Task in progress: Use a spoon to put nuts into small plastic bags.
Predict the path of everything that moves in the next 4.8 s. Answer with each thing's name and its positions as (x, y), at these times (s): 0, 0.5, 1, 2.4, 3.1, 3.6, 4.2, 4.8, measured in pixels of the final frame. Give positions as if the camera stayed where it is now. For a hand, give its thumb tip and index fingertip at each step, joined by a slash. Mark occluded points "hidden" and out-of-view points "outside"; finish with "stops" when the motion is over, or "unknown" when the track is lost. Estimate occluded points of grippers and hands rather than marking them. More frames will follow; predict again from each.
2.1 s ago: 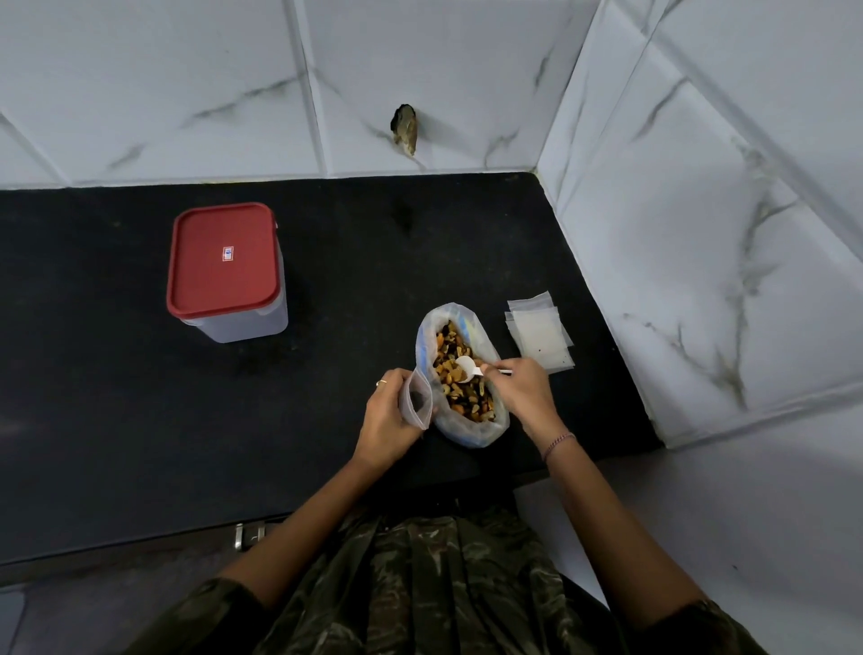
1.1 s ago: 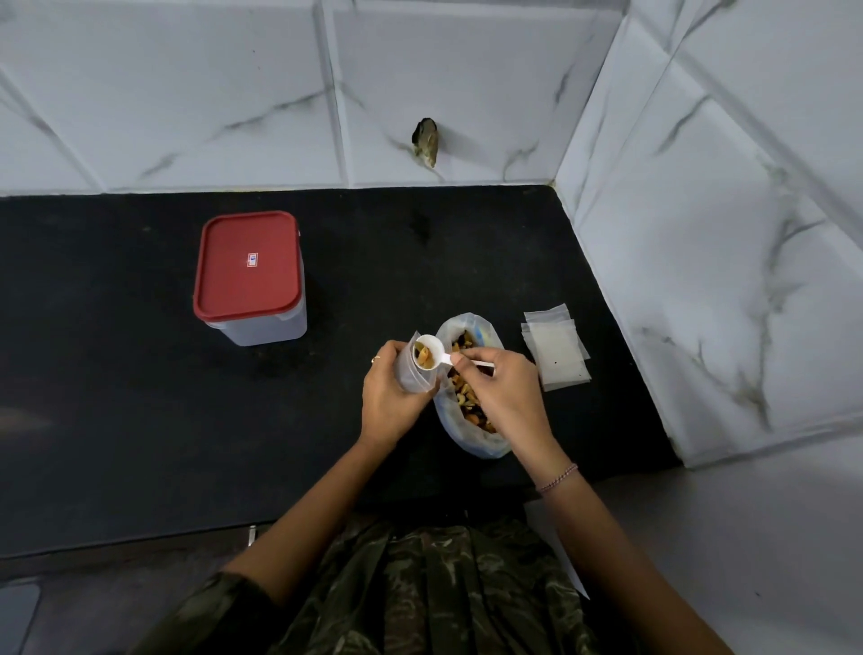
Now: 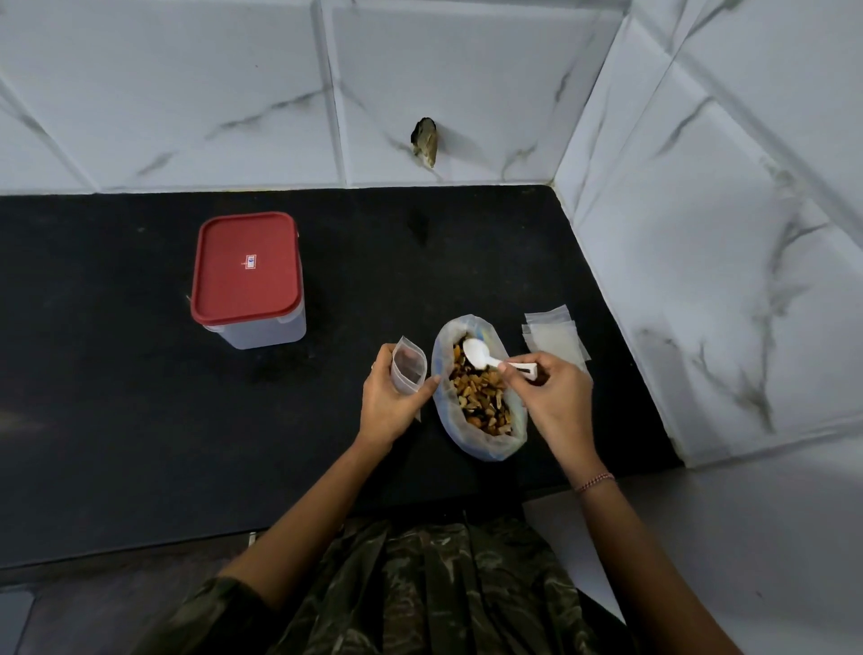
white plastic measuring spoon: (496, 362) (483, 380) (484, 365) (504, 364) (435, 362) (461, 353) (474, 357) (479, 347)
small clear zip bag: (409, 370) (413, 379) (417, 392) (413, 381) (413, 367) (416, 366) (416, 379) (424, 386)
left hand: (441, 377)/(416, 353) (446, 386)/(425, 362) (446, 403)/(427, 378) (447, 391)/(419, 361) (442, 370)/(420, 356) (445, 369)/(422, 349) (441, 384)/(422, 361) (447, 392)/(428, 368)
right hand: (501, 365)/(506, 360) (486, 381)/(488, 371) (483, 353)/(489, 349) (528, 358)/(518, 370) (443, 358)/(444, 363) (477, 352)/(474, 367) (481, 368)/(473, 351) (483, 352)/(482, 340)

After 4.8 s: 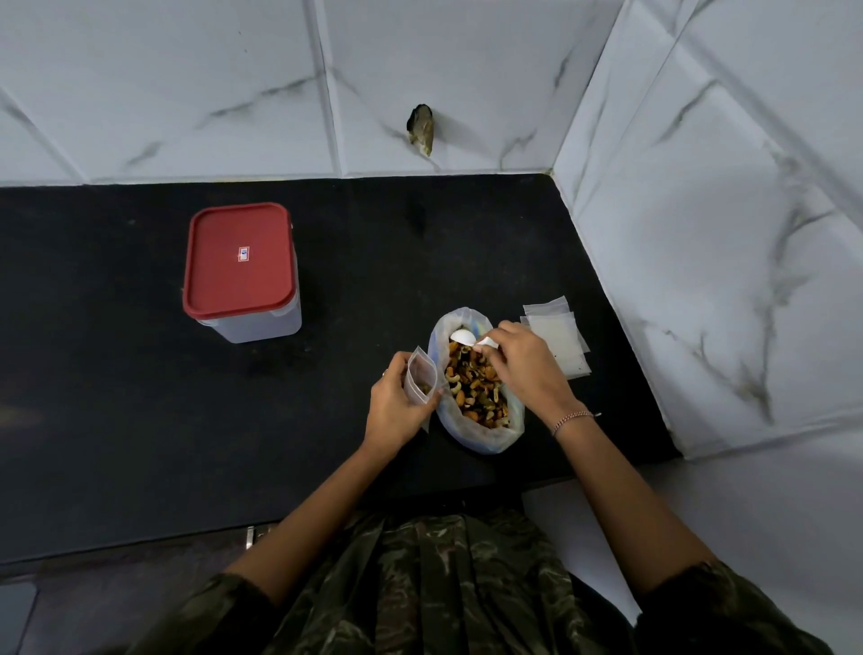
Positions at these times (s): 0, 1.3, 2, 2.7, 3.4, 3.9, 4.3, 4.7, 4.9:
white plastic measuring spoon: (476, 340) (503, 343) (434, 348) (420, 364) (403, 391) (404, 398) stops
small clear zip bag: (421, 380) (417, 366) (413, 350) (394, 355) (352, 368) (370, 383) (380, 338) (386, 326) (386, 314)
left hand: (445, 385)/(425, 361) (444, 373)/(422, 354) (444, 352)/(417, 338) (424, 359)/(396, 336) (376, 372)/(364, 346) (379, 373)/(371, 308) (367, 327)/(364, 310) (364, 312)/(366, 325) (363, 293)/(371, 308)
right hand: (481, 344)/(479, 333) (523, 346)/(519, 355) (448, 356)/(442, 350) (430, 385)/(436, 378) (417, 412)/(410, 400) (387, 343)/(385, 331) (385, 318)/(380, 314) (401, 294)/(391, 302) (400, 282)/(394, 288)

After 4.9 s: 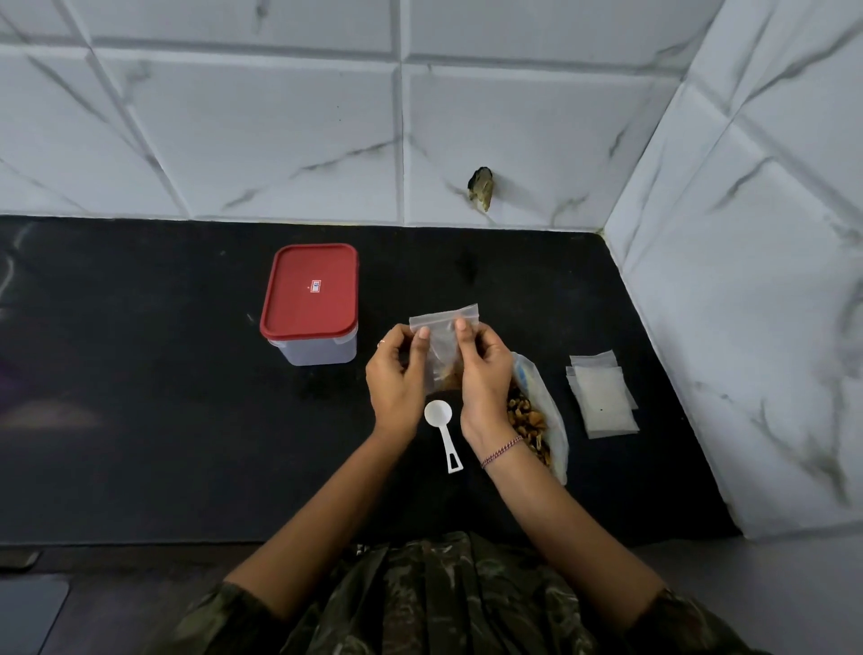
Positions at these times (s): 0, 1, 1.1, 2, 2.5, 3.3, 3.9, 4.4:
small clear zip bag: (442, 348) (447, 302) (444, 300) (426, 290) (424, 297) stops
left hand: (422, 327)/(427, 342) (414, 278)/(427, 295) (414, 276)/(426, 292) (414, 300)/(401, 288) (415, 309)/(397, 291) (417, 313)/(415, 285) (452, 309)/(445, 278) (522, 329)/(516, 304)
right hand: (457, 321)/(450, 326) (476, 280)/(459, 293) (476, 277)/(459, 290) (436, 286)/(448, 280) (441, 291)/(451, 274) (435, 313)/(432, 285) (468, 305)/(468, 279) (524, 338)/(529, 302)

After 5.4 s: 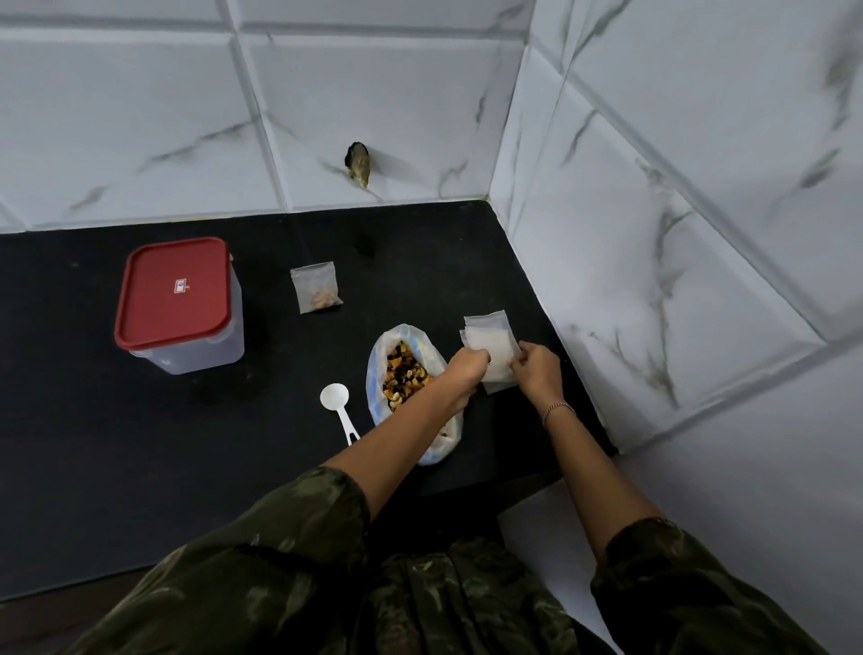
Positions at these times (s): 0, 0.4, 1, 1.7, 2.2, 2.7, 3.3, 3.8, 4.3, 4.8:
white plastic measuring spoon: (343, 415) (343, 415) (343, 415) (343, 415) (343, 415) (343, 415) (343, 415) (339, 413) (414, 368) (416, 369)
small clear zip bag: (491, 354) (491, 349) (428, 322) (347, 340) (325, 349) (306, 340) (300, 356) (294, 380) (322, 387) (362, 403)
left hand: (484, 364)/(485, 359) (483, 358)/(476, 353) (400, 300)/(415, 304) (326, 325)/(343, 320) (357, 376)/(311, 317) (330, 346)/(310, 330) (326, 353)/(309, 341) (321, 374)/(303, 368) (341, 389)/(325, 371) (379, 409)/(359, 391)
right hand: (515, 360)/(518, 355) (509, 354)/(514, 340) (452, 311)/(452, 305) (348, 335)/(345, 309) (310, 323)/(319, 319) (290, 311)/(291, 306) (311, 315)/(308, 311) (333, 424)/(356, 413) (419, 372)/(422, 364) (417, 373)/(422, 361)

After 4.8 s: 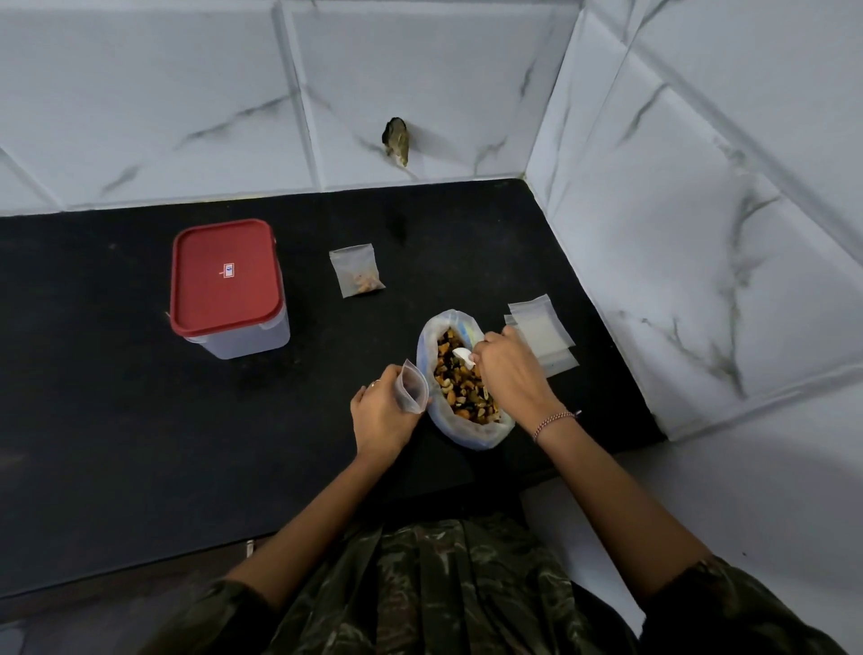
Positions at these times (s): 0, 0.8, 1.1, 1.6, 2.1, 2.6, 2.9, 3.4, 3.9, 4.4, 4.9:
white plastic measuring spoon: (468, 357) (460, 359) (466, 359) (460, 358) (481, 353) (424, 351) (410, 355) (484, 365) (493, 369) (486, 373) (471, 369)
small clear zip bag: (411, 389) (417, 389) (418, 391) (417, 390) (406, 374) (396, 359) (391, 354) (395, 368) (407, 392) stops
left hand: (432, 396)/(411, 377) (421, 395)/(412, 372) (422, 399)/(416, 376) (421, 399)/(414, 372) (436, 381)/(408, 364) (424, 361)/(402, 352) (423, 357)/(399, 342) (421, 370)/(401, 354) (430, 393)/(415, 377) (436, 393)/(422, 380) (436, 394)/(423, 380)
right hand: (470, 360)/(473, 348) (469, 351)/(462, 347) (471, 346)/(470, 347) (468, 347)/(470, 350) (498, 353)/(489, 359) (439, 348)/(436, 343) (436, 368)/(427, 355) (490, 364)/(492, 357) (493, 366)/(495, 364) (489, 365)/(490, 364) (480, 363)/(483, 362)

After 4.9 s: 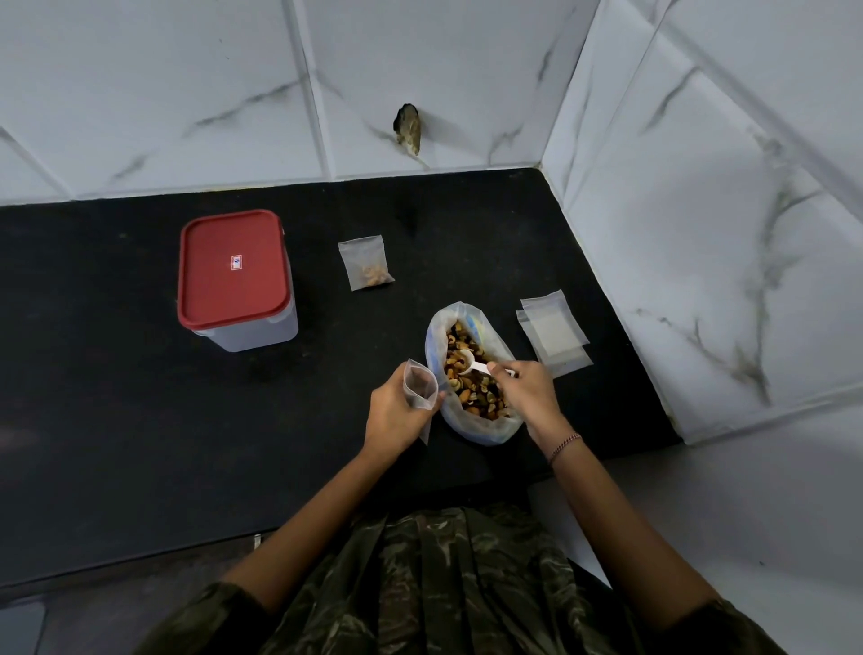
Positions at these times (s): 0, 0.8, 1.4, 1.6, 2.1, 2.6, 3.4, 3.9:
white plastic measuring spoon: (481, 367) (458, 339) (414, 350) (427, 341) (485, 347) (479, 357) (467, 365) (481, 351)
small clear zip bag: (421, 389) (407, 351) (395, 351) (396, 347) (399, 356) (413, 369) (412, 374) (405, 368)
left hand: (445, 392)/(431, 378) (434, 356)/(414, 341) (426, 353)/(402, 332) (424, 352)/(404, 332) (425, 359)/(406, 340) (434, 373)/(421, 356) (437, 378)/(425, 364) (436, 376)/(416, 352)
right hand: (491, 361)/(494, 360) (472, 339)/(464, 343) (441, 368)/(432, 350) (442, 354)/(437, 338) (490, 349)/(487, 340) (483, 351)/(482, 352) (475, 360)/(475, 359) (489, 359)/(485, 362)

